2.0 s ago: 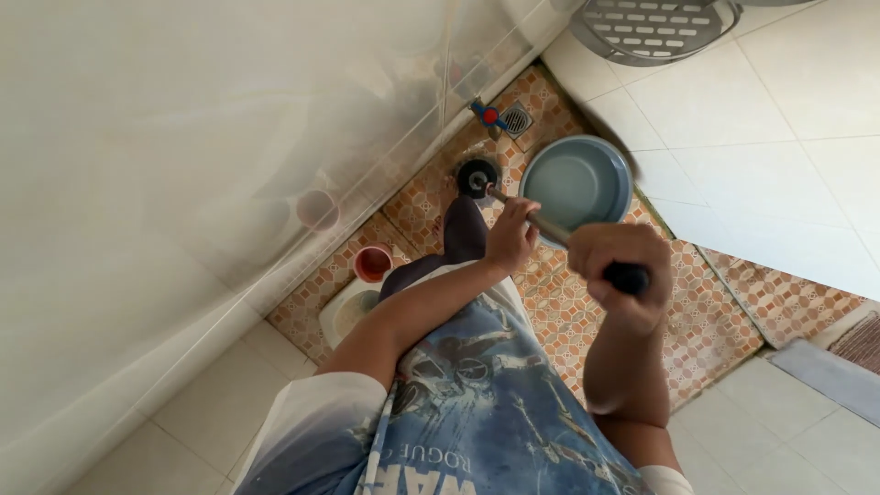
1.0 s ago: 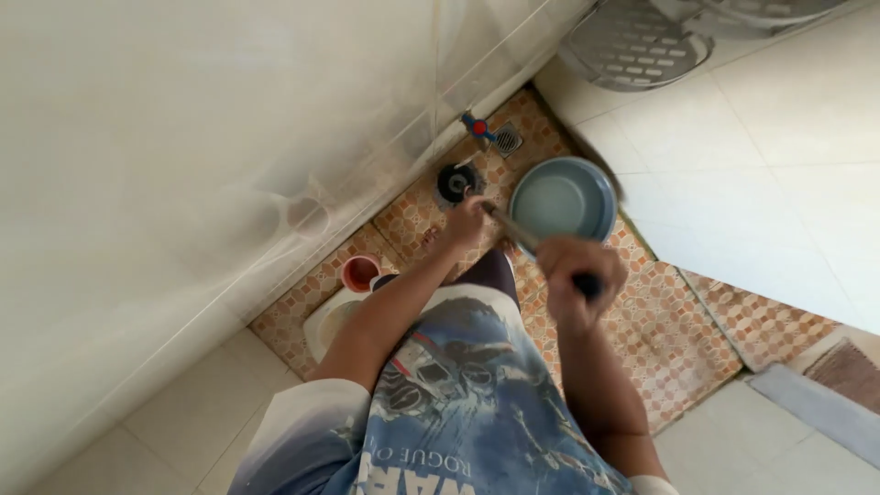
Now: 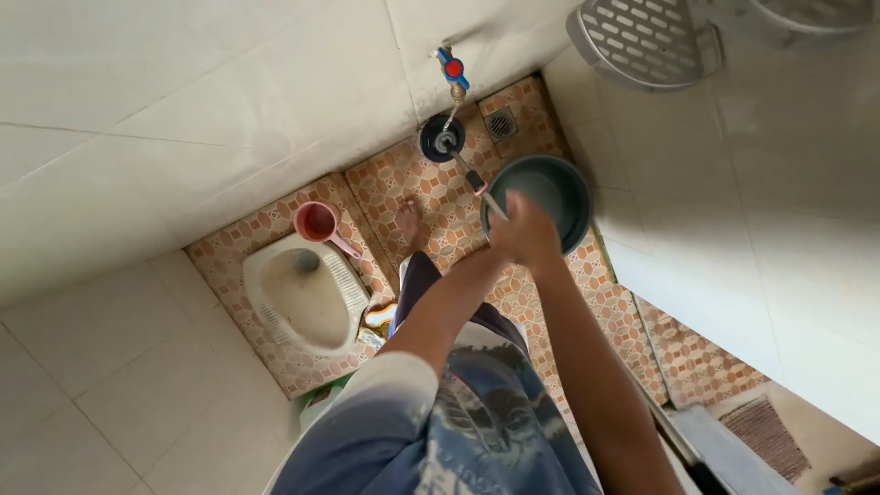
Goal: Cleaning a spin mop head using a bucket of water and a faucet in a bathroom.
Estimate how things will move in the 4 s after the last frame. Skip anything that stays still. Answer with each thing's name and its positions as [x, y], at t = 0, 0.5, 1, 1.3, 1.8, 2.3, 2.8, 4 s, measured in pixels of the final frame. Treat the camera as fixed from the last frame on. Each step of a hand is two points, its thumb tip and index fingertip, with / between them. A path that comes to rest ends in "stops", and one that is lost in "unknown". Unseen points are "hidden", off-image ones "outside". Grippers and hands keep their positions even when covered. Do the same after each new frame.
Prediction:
mop pole with black disc: [492, 203] [497, 204] [488, 234] [485, 242] [490, 245] [485, 205] stops
gray string mop head: [439, 138] [482, 123] [459, 110] [469, 118] [481, 129] [476, 134] [438, 164] [410, 191]
left hand: [526, 255]/[521, 258] [499, 276]/[496, 280] [429, 107]/[409, 114] [478, 117]/[470, 124] [461, 139]/[455, 128] [457, 149]/[454, 146] [414, 161]/[412, 161] [397, 185]/[397, 188]
right hand: [491, 215]/[506, 210] [495, 217]/[505, 218] [498, 283]/[502, 276] [495, 303]/[512, 286] [527, 168]/[510, 168] [496, 129]/[497, 114] [485, 148]/[483, 151] [443, 194]/[456, 174]

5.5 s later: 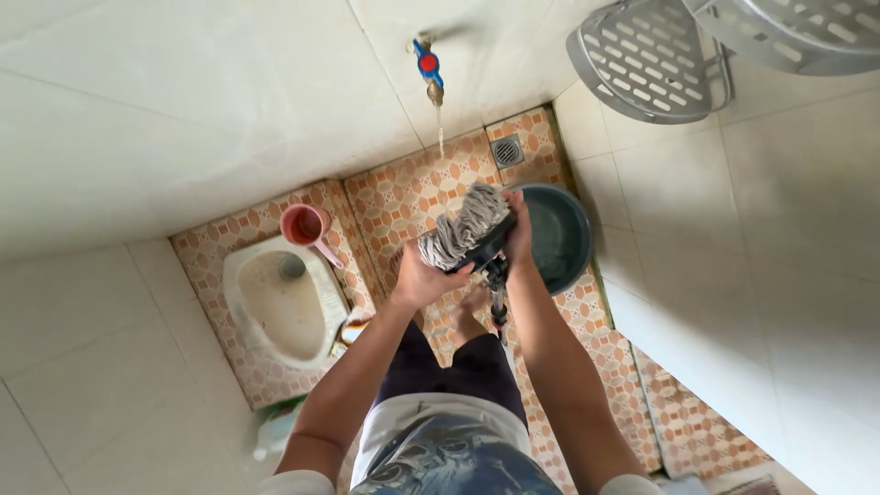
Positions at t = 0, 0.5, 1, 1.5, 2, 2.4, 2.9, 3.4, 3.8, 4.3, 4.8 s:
mop pole with black disc: [496, 292] [501, 281] [489, 279] [500, 249] [499, 239] [509, 240] [518, 241] [538, 248] [537, 268] [537, 268] [538, 252]
gray string mop head: [463, 227] [472, 223] [469, 189] [462, 187] [456, 179] [474, 143] [476, 141] [487, 155] [491, 170] [496, 166] [487, 149]
left hand: [472, 267]/[464, 240] [485, 261]/[469, 243] [466, 209]/[445, 217] [444, 162]/[445, 168] [466, 125]/[476, 124] [454, 162]/[455, 152] [486, 204]/[508, 161] [456, 118]/[474, 130] [509, 112]/[517, 97] [500, 199]/[516, 194] [492, 212]/[490, 211]
right hand: [523, 194]/[497, 192] [524, 185]/[506, 189] [542, 199]/[517, 195] [509, 197]/[505, 180] [504, 171]/[495, 184] [523, 158]/[506, 174] [527, 150]/[515, 157] [546, 149]/[534, 154] [541, 168]/[513, 189] [552, 162]/[524, 182] [529, 249]/[525, 268]

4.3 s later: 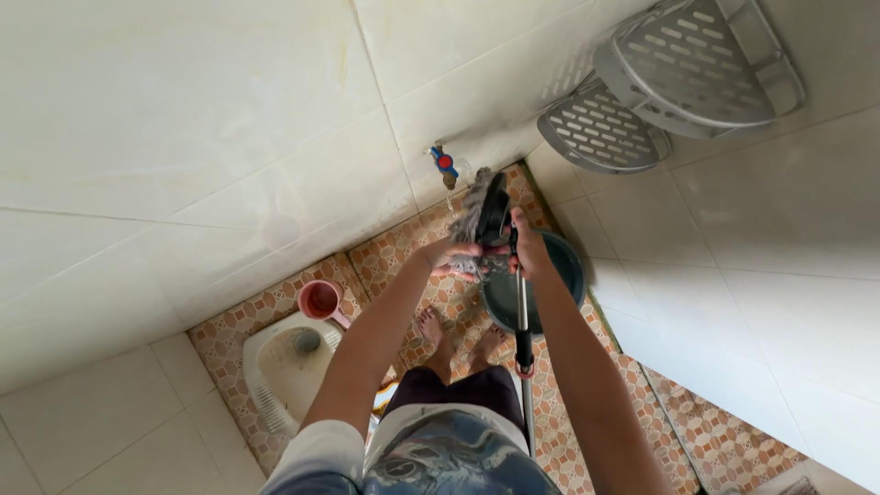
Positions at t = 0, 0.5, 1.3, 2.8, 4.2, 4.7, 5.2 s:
mop pole with black disc: [521, 302] [522, 290] [546, 293] [589, 359] [554, 319] [490, 289] [526, 300]
gray string mop head: [470, 220] [461, 208] [479, 215] [515, 284] [464, 246] [460, 257] [461, 236]
left hand: [478, 248]/[494, 243] [474, 261]/[473, 261] [515, 267]/[506, 264] [570, 314]/[576, 326] [539, 288]/[536, 291] [537, 322]/[531, 320] [460, 293]/[464, 292]
right hand: [517, 209]/[498, 230] [515, 290]/[516, 309] [541, 288]/[541, 314] outside unknown

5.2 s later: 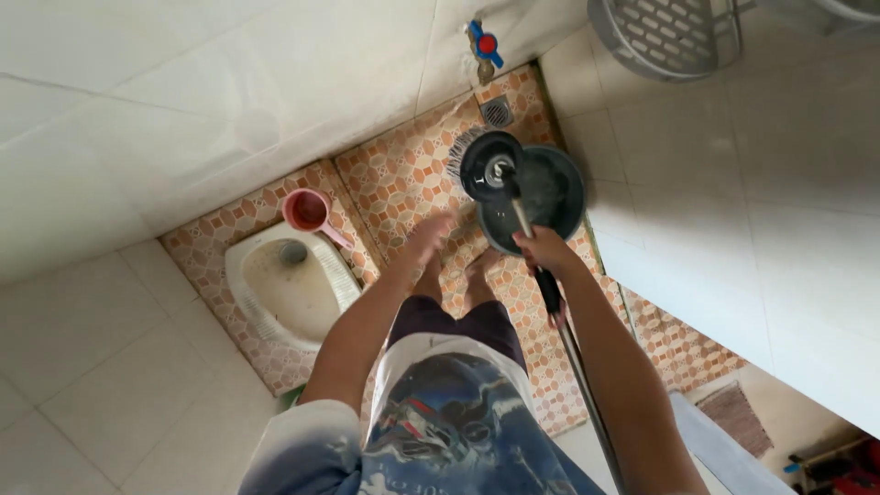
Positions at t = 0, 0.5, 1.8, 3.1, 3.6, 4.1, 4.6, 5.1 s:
mop pole with black disc: [527, 231] [577, 253] [582, 237] [608, 247] [615, 232] [623, 221] [618, 228] [612, 226]
gray string mop head: [459, 157] [495, 152] [509, 146] [522, 105] [526, 113] [529, 108] [544, 121] [524, 95]
left hand: [454, 220]/[457, 219] [523, 214]/[535, 193] [490, 64]/[488, 55] [550, 187]/[550, 169] [567, 182]/[574, 161] [592, 157]/[598, 127] [560, 164]/[583, 151] [588, 145]/[597, 125]
right hand: [513, 240]/[512, 242] [566, 273]/[554, 271] [569, 258]/[561, 250] [594, 267]/[590, 259] [598, 259]/[595, 253] [602, 252]/[600, 242] [598, 252]/[598, 247] [593, 254]/[593, 247]

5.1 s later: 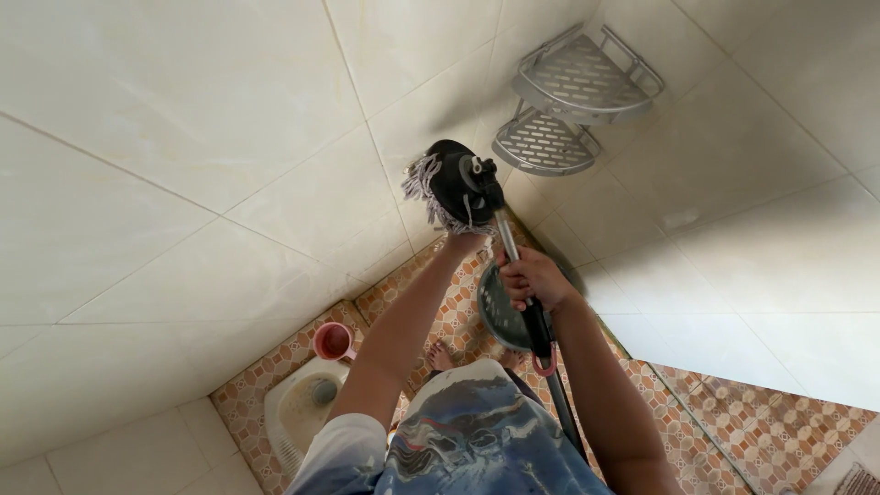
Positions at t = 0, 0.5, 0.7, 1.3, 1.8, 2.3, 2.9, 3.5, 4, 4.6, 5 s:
mop pole with black disc: [509, 242] [509, 241] [511, 242] [515, 242] [513, 240] [521, 229] [517, 225] [524, 225] [519, 231] [514, 241] [503, 248]
gray string mop head: [426, 190] [424, 183] [425, 184] [425, 182] [423, 196] [430, 177] [426, 172] [426, 154] [419, 181] [403, 207] [395, 221]
left hand: [496, 214]/[496, 199] [442, 214]/[466, 201] [488, 225]/[490, 215] [474, 222]/[476, 213] [499, 220]/[502, 224] [500, 205]/[501, 197] [494, 206]/[495, 203] [443, 198]/[457, 188] [504, 197]/[501, 189] [457, 231]/[464, 218] [477, 209]/[478, 206]
right hand: [507, 267]/[504, 262] [507, 269]/[506, 264] [507, 270]/[506, 263] [513, 268]/[512, 263] [510, 269]/[509, 263] [519, 255]/[518, 249] [514, 254]/[513, 249] [521, 255]/[521, 248] [518, 263]/[518, 256] [519, 272]/[517, 265] [509, 278]/[507, 273]

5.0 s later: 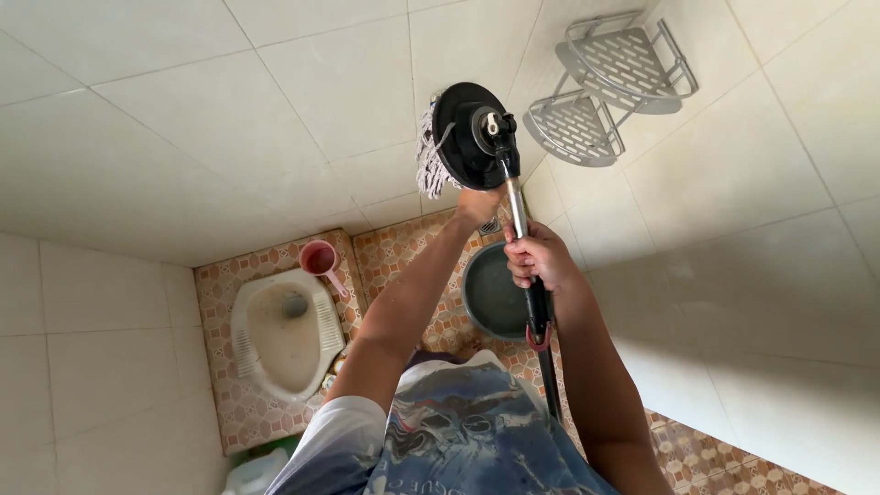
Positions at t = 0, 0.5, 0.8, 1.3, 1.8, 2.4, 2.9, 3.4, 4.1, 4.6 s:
mop pole with black disc: [518, 214] [527, 218] [521, 214] [531, 214] [522, 215] [529, 219] [529, 217] [537, 214] [540, 224] [555, 292]
gray string mop head: [429, 157] [441, 150] [436, 153] [447, 134] [435, 159] [441, 146] [444, 145] [453, 143] [463, 153] [511, 205]
left hand: [507, 183]/[508, 181] [463, 176]/[480, 178] [515, 189]/[514, 189] [471, 180]/[473, 189] [515, 187]/[514, 198] [471, 181]/[496, 175] [524, 188]/[519, 189] [463, 164]/[473, 173] [525, 204]/[533, 197] [512, 277]/[507, 281]
right hand: [512, 245]/[512, 239] [519, 246]/[519, 238] [513, 245]/[514, 237] [523, 245]/[524, 237] [510, 249]/[513, 243] [520, 250]/[521, 242] [517, 247]/[520, 241] [525, 246]/[527, 238] [526, 255]/[530, 250] [538, 313]/[542, 308]

